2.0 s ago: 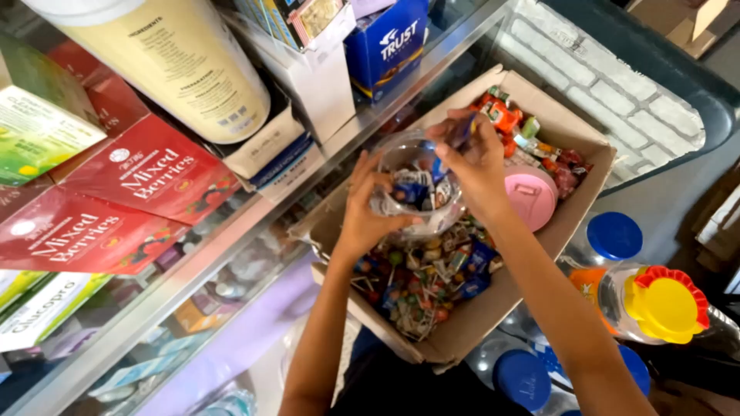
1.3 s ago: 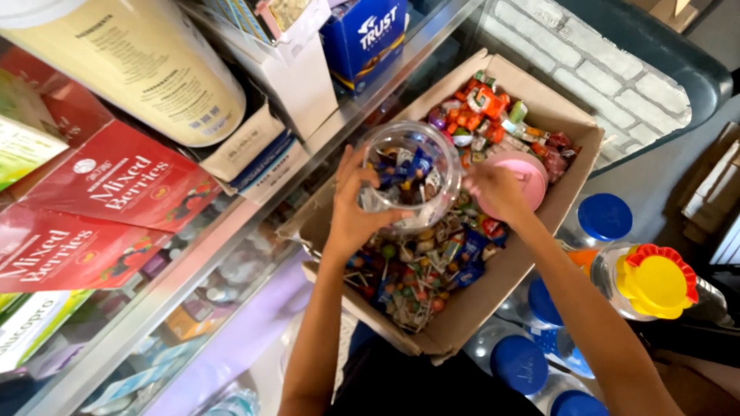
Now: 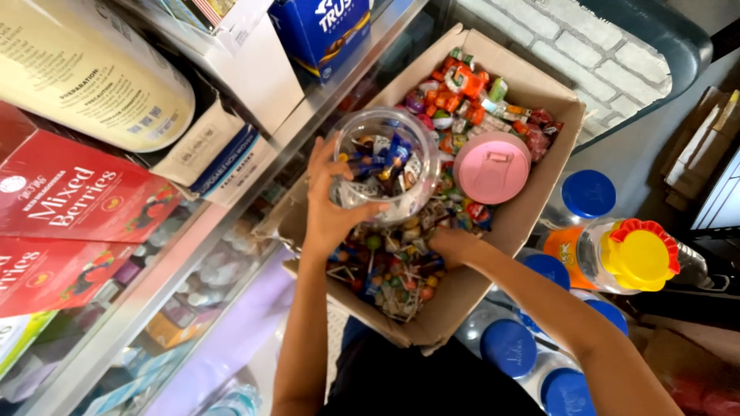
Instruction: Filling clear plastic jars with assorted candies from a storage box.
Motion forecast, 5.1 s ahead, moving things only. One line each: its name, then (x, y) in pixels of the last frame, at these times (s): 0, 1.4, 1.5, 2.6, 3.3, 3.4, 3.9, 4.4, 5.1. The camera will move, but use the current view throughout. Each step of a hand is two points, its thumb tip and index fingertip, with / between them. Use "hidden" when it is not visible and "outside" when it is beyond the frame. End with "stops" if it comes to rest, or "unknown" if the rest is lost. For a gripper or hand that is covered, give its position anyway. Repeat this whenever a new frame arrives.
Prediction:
clear plastic candy jar: (384, 168) (384, 178) (383, 180) (368, 169) (366, 170) (367, 171) (364, 170) (372, 174) (370, 176)
blue candy packet: (393, 156) (384, 178) (383, 180) hidden hidden hidden hidden hidden hidden
bunch of blue and purple candy packets: hidden (441, 118) (424, 125) (369, 165) (369, 167) (369, 167) (367, 165) hidden hidden
bunch of blue candy packets: hidden hidden hidden hidden (380, 298) (380, 298) (402, 252) (420, 148) (366, 159)
left hand: (383, 204)/(346, 179) (386, 213)/(352, 188) (386, 212)/(351, 189) (374, 205)/(341, 183) (373, 208)/(338, 182) (373, 208)/(338, 184) (368, 206)/(333, 183) (373, 211)/(341, 190) (371, 209)/(336, 193)
right hand: (449, 267)/(440, 254) (442, 122)/(421, 110) (434, 124)/(416, 105) (364, 270)/(344, 262) (402, 293)/(368, 280) (401, 291)/(374, 285) (404, 279)/(388, 254) (408, 146)/(406, 105) (461, 131)/(466, 123)

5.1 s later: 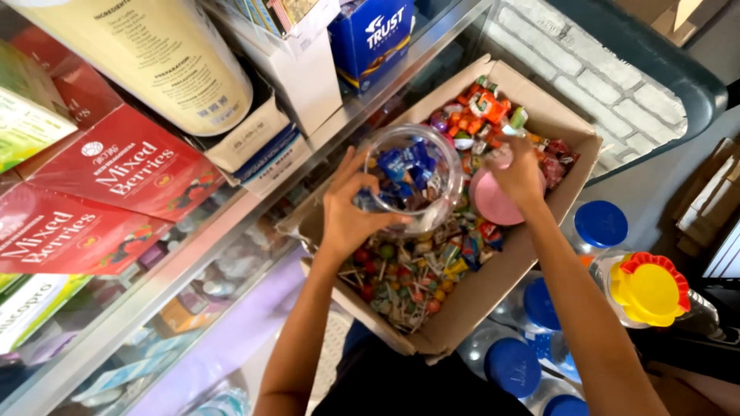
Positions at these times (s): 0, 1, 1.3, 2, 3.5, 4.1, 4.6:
clear plastic candy jar: (408, 183) (451, 149) (467, 206) (472, 234) (474, 232) (465, 218) (463, 213)
pink jar lid: (504, 194) (543, 162) (582, 139) (491, 224) (494, 223) (483, 204) (476, 201)
bunch of blue candy packets: (407, 165) (447, 130) (469, 192) hidden hidden hidden hidden
left hand: (404, 215)/(371, 195) (439, 182)/(399, 161) (460, 237)/(437, 207) (479, 281)/(445, 182) (475, 280)/(449, 183) (462, 269)/(429, 178) (458, 262)/(420, 178)
right hand: (492, 149)/(497, 141) (517, 167)/(579, 132) (572, 162)/(652, 84) (511, 285)/(453, 205) (510, 267)/(451, 205) (497, 262)/(476, 173) (473, 249)/(490, 163)

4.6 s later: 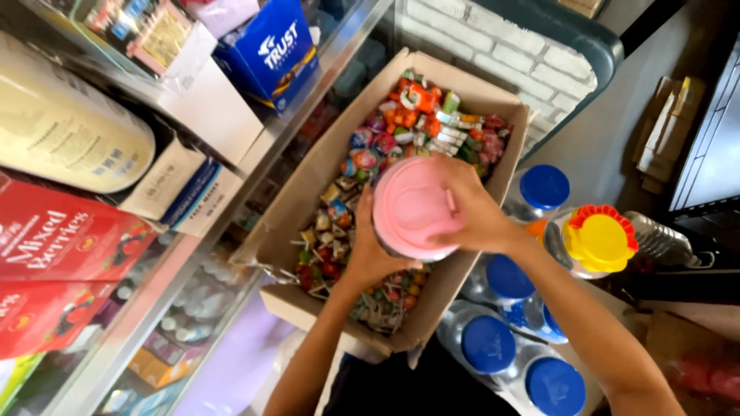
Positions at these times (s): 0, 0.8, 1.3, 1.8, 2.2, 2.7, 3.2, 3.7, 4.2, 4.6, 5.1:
clear plastic candy jar: (413, 220) (403, 257) (409, 233) (402, 225) (375, 230) (378, 251) (415, 218) (420, 245) (371, 336) outside outside
pink jar lid: (421, 207) (389, 158) (410, 143) (405, 105) (365, 120) (368, 127) (414, 118) (398, 149) (284, 243) outside outside
left hand: (420, 267)/(367, 194) (317, 202)/(357, 187) (383, 224)/(354, 193) (347, 214)/(361, 202) (309, 199)/(352, 194) (321, 196)/(366, 198) (362, 232)/(348, 197) (382, 280)/(354, 239) outside/(279, 365) outside outside
right hand: (428, 253)/(425, 168) (464, 233)/(455, 164) (451, 200)/(463, 169) (471, 235)/(456, 216) (426, 264)/(445, 191) (397, 295)/(440, 204) (478, 222)/(448, 215) (486, 231)/(461, 209) (431, 271)/(398, 265) (287, 406)/(266, 409) outside

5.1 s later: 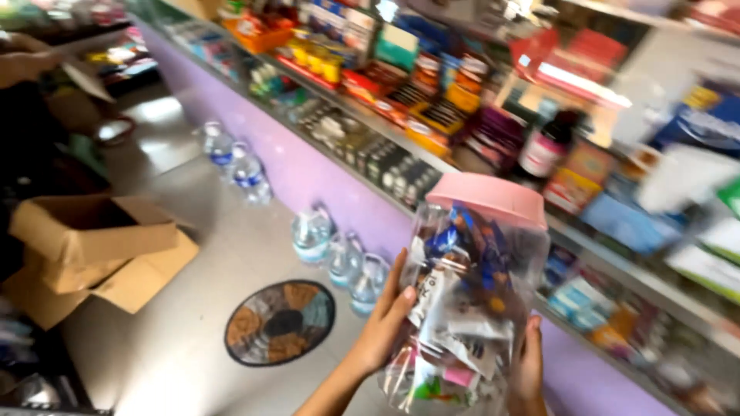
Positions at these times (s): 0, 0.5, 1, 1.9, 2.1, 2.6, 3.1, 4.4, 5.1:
clear plastic candy jar: (466, 306) (385, 234) (353, 133) (295, 36) (291, 19) (270, 5) outside outside outside
pink jar lid: (488, 199) (380, 129) (343, 42) outside outside outside outside outside outside
left hand: (412, 291)/(405, 253) (334, 226)/(329, 201) (308, 120)/(309, 109) (268, 31)/(282, 20) (264, 17)/(278, 7) outside outside outside outside
right hand: (539, 319)/(516, 295) (451, 229)/(423, 221) (414, 143)/(394, 145) (350, 71)/(354, 73) (347, 55)/(352, 59) (321, 50)/(329, 56) outside (223, 21)/(241, 24) (256, 67)/(265, 67)

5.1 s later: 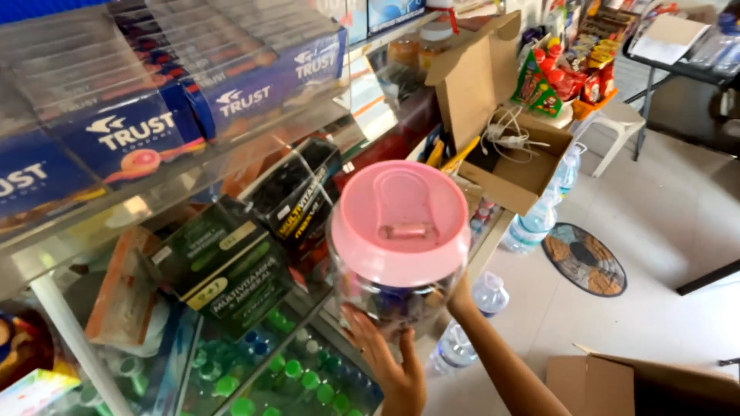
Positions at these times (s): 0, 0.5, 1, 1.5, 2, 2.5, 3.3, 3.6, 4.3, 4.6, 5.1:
clear plastic candy jar: (397, 272) (397, 275) (388, 282) (442, 289) stops
pink jar lid: (404, 218) (402, 224) (391, 224) (467, 211) stops
left hand: (409, 328)/(356, 313) (414, 334)/(363, 323) (404, 331)/(341, 323) (585, 259)/(569, 234) (668, 180)/(670, 177) (636, 88)/(635, 87) (590, 2)/outside outside outside outside outside
right hand: (430, 279)/(447, 252) (433, 283)/(440, 265) (447, 258)/(428, 246) (611, 225)/(612, 198) (690, 194)/(691, 179) (638, 94)/(639, 80) outside outside outside outside outside

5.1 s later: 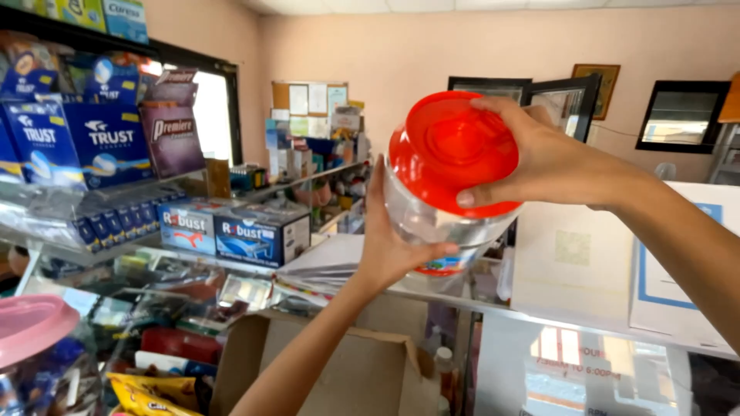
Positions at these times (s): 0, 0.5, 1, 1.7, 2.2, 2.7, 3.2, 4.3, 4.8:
clear jar with red lid: (449, 187) (530, 259) outside hidden hidden hidden hidden hidden hidden
left hand: (453, 251)/(379, 158) (576, 367)/(478, 308) outside outside unknown
right hand: (470, 206)/(483, 96) outside/(681, 168) unknown

